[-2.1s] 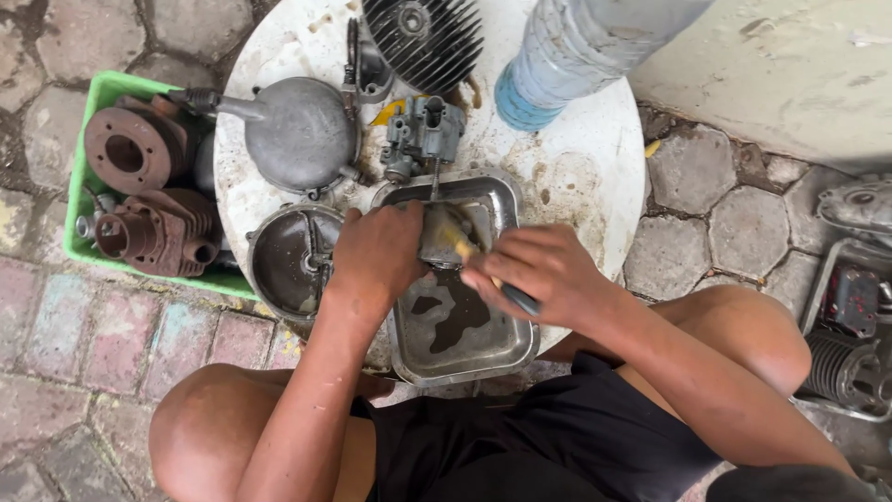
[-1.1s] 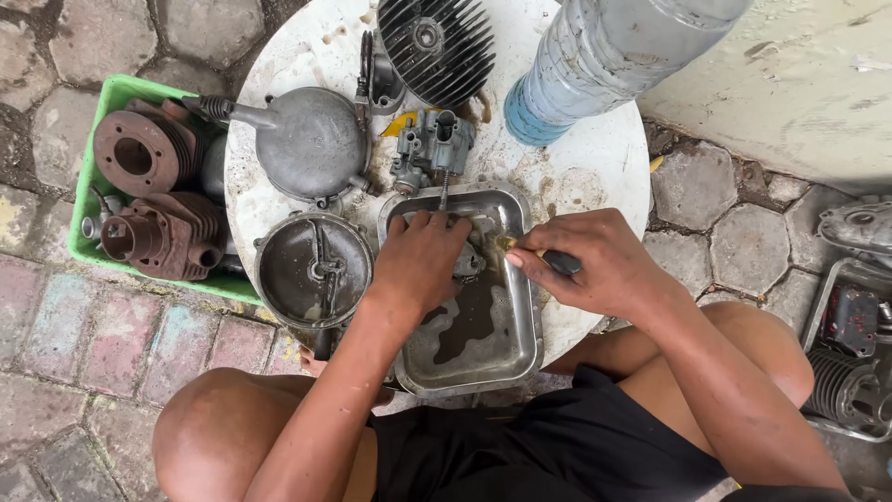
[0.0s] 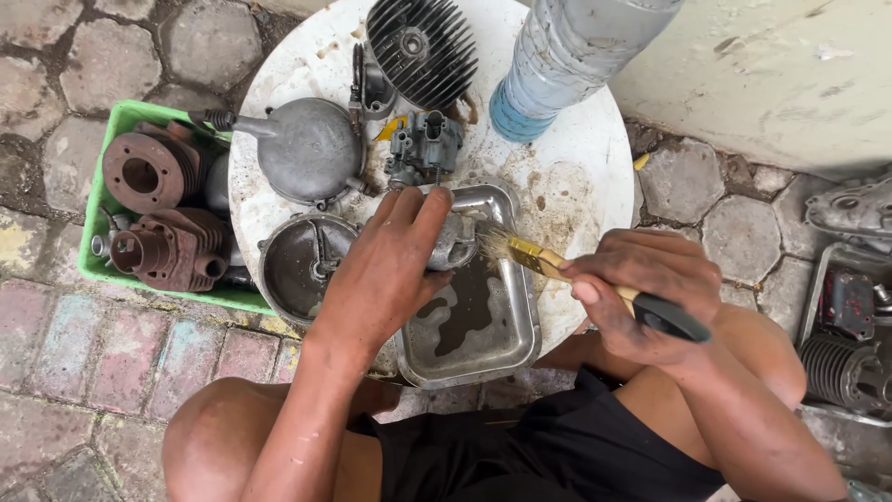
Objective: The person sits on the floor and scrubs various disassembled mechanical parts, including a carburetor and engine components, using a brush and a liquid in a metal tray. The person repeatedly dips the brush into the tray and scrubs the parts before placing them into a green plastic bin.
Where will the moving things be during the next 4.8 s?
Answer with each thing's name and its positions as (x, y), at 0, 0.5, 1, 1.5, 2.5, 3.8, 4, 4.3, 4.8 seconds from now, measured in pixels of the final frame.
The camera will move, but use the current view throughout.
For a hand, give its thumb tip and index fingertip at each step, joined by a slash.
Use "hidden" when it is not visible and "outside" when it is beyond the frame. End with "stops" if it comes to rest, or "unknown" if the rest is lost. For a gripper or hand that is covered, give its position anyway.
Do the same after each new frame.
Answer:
wooden-handled paintbrush with yellow ferrule: (574, 273) (564, 249) (516, 254) (472, 266) (590, 289) (591, 282) (586, 278) (589, 258) (587, 257)
round grimy metal carburetor part: (452, 241) (448, 253) (409, 212) (405, 199) (465, 255) (467, 269) (469, 267) (469, 277) (472, 283)
left hand: (440, 286)/(442, 218) (463, 292)/(440, 218) (399, 206)/(348, 163) (358, 157)/(375, 139) (459, 199)/(441, 194) (467, 209)/(475, 240) (468, 200)/(476, 228) (454, 219)/(468, 247) (474, 213)/(490, 234)
right hand: (576, 283)/(567, 276) (544, 254)/(542, 251) (501, 273)/(509, 254) (468, 282)/(485, 283) (526, 280)/(527, 256) (549, 271)/(548, 268) (547, 278)/(547, 280) (564, 255)/(554, 256) (558, 257)/(549, 253)

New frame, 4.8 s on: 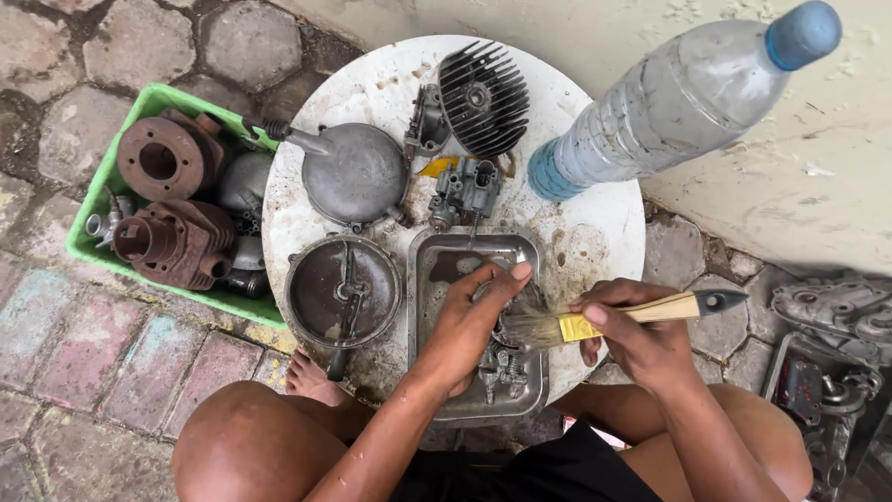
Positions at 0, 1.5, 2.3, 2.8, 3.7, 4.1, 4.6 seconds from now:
wooden-handled paintbrush with yellow ferrule: (617, 318) (606, 314) (616, 321) (625, 288) (663, 290) (647, 300) (585, 318)
round grimy metal carburetor part: (507, 328) (497, 327) (497, 326) (497, 320) (512, 216) (529, 209) (520, 206)
left hand: (525, 263)/(526, 282) (513, 258)/(506, 279) (525, 261)/(516, 286) (515, 252)/(512, 266) (534, 224)/(490, 203) (550, 198)/(524, 181) (502, 245)/(506, 233)
right hand: (590, 314)/(580, 308) (578, 313)/(568, 308) (586, 320)/(573, 323) (597, 280)/(585, 284) (619, 266)/(619, 270) (605, 269)/(601, 274) (549, 312)/(547, 298)

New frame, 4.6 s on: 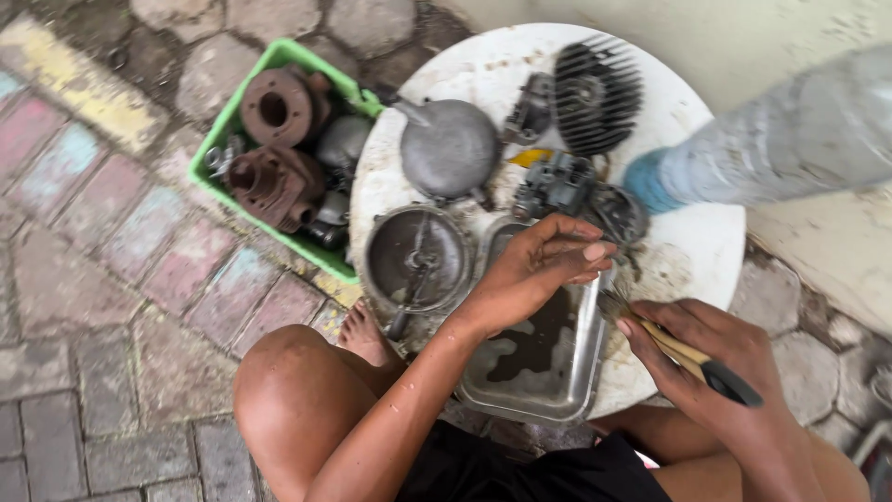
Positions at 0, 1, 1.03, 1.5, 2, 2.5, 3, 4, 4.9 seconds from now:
wooden-handled paintbrush with yellow ferrule: (669, 344) (560, 324) (559, 325) (521, 305) stops
silver carburetor body with open square chamber: (223, 156) (223, 156) (223, 156) (223, 156) (223, 156) (223, 156) (223, 156) (144, 95) (498, 266)
left hand: (596, 251)/(599, 240) (343, 263)/(346, 285) (343, 265)/(343, 276) (297, 284)/(301, 255) (281, 275)/(267, 249) (294, 262)/(281, 229) (175, 220)/(134, 194) (71, 184)/(77, 175) (504, 334)/(480, 231)
right hand: (628, 330)/(629, 315) (541, 350)/(583, 332) (538, 350)/(579, 333) (412, 332)/(415, 304) (349, 269)/(348, 252) (323, 210)/(333, 188) (238, 150)/(224, 130) (164, 109)/(169, 84) (531, 290)/(536, 243)

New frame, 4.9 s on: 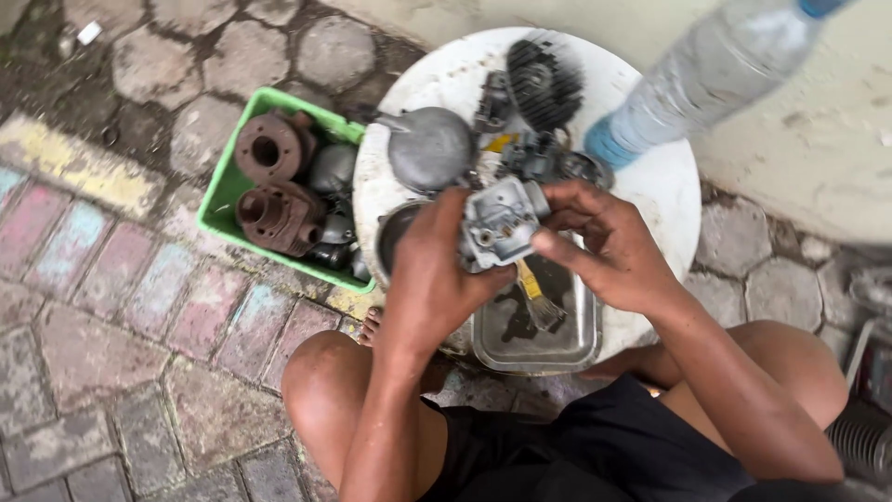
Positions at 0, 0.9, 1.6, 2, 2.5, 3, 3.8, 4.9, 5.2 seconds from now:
wooden-handled paintbrush with yellow ferrule: (531, 286) (585, 273) (736, 280) (678, 266) (662, 276) (654, 272) (672, 257) (706, 245) (715, 236)
silver carburetor body with open square chamber: (502, 222) (543, 210) (550, 224) (564, 224) (561, 227) (556, 229) (559, 244) (563, 237) (560, 231)
left hand: (517, 281)/(481, 195) (558, 249)/(513, 206) (550, 268)/(532, 198) (562, 268)/(546, 207) (560, 270)/(548, 206) (551, 274)/(545, 205) (554, 281)/(551, 209) (556, 277)/(558, 207) (549, 268)/(551, 207)
right hand: (533, 239)/(531, 199) (579, 289)/(592, 283) (715, 306)/(719, 279) (681, 285)/(661, 269) (642, 290)/(638, 271) (636, 290)/(642, 267) (674, 273)/(650, 251) (678, 256)/(675, 241) (686, 252)/(691, 232)

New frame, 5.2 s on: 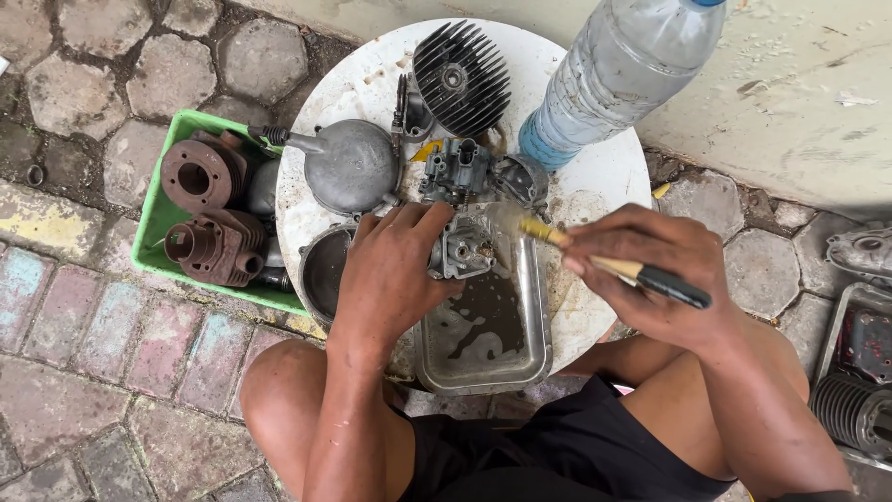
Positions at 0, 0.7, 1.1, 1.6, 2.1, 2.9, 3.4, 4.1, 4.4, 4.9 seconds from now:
wooden-handled paintbrush with yellow ferrule: (592, 254) (607, 240) (639, 231) (709, 226) (663, 282) (620, 229) (681, 226) (575, 286) (551, 309) (543, 295)
silver carburetor body with open square chamber: (464, 248) (469, 236) (476, 226) (480, 232) (461, 257) (474, 232) (464, 220) (451, 203) (449, 195) (451, 195)
left hand: (456, 290)/(445, 228) (467, 282)/(454, 208) (489, 280)/(464, 212) (494, 285)/(482, 213) (452, 279)/(446, 226) (482, 266)/(473, 217) (458, 222)/(442, 206) (447, 193)/(430, 187) (459, 195)/(419, 185) (465, 194)/(394, 186)
right hand: (570, 271)/(569, 252) (589, 245)/(583, 243) (619, 228)/(611, 233) (707, 221)/(707, 219) (644, 308)/(639, 287) (607, 229)/(596, 220) (660, 241)/(662, 217) (572, 305)/(557, 283) (556, 333)/(538, 321) (549, 317)/(535, 313)

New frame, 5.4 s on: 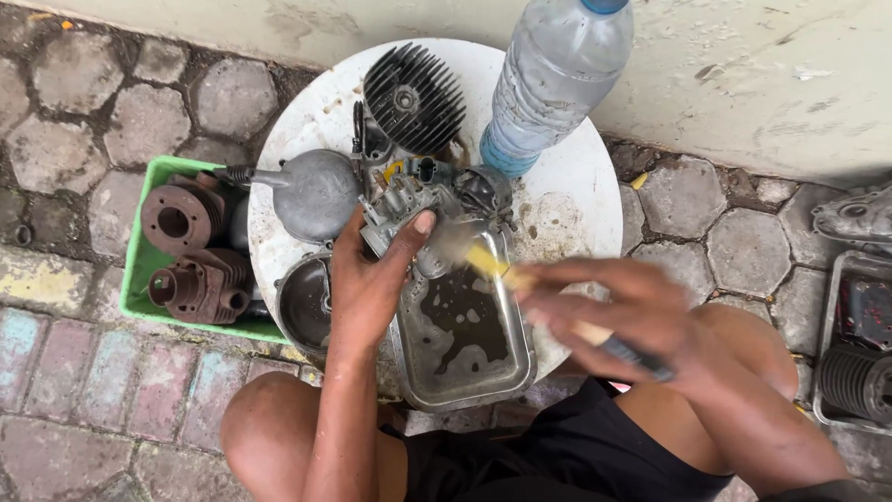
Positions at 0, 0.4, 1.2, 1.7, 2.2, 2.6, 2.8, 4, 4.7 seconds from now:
wooden-handled paintbrush with yellow ferrule: (544, 298) (560, 280) (597, 280) (573, 266) (572, 226) (584, 243) (589, 244) (615, 266) (587, 268)
silver carburetor body with open square chamber: (410, 222) (413, 226) (438, 232) (420, 221) (408, 217) (410, 219) (413, 224) (430, 234) (430, 224)
left hand: (420, 221)/(362, 210) (425, 224)/(369, 206) (401, 207)/(426, 205) (368, 222)/(414, 215) (418, 251)/(388, 183) (426, 250)/(402, 158) (435, 258)/(406, 155) (465, 273)/(430, 178) (454, 263)/(418, 181)
right hand: (550, 329)/(531, 313) (554, 301)/(548, 288) (587, 289)/(583, 274) (576, 266)/(556, 252) (586, 209)/(564, 217) (579, 233)/(563, 229) (587, 238)/(575, 234) (605, 266)/(604, 259) (561, 270)/(559, 259)

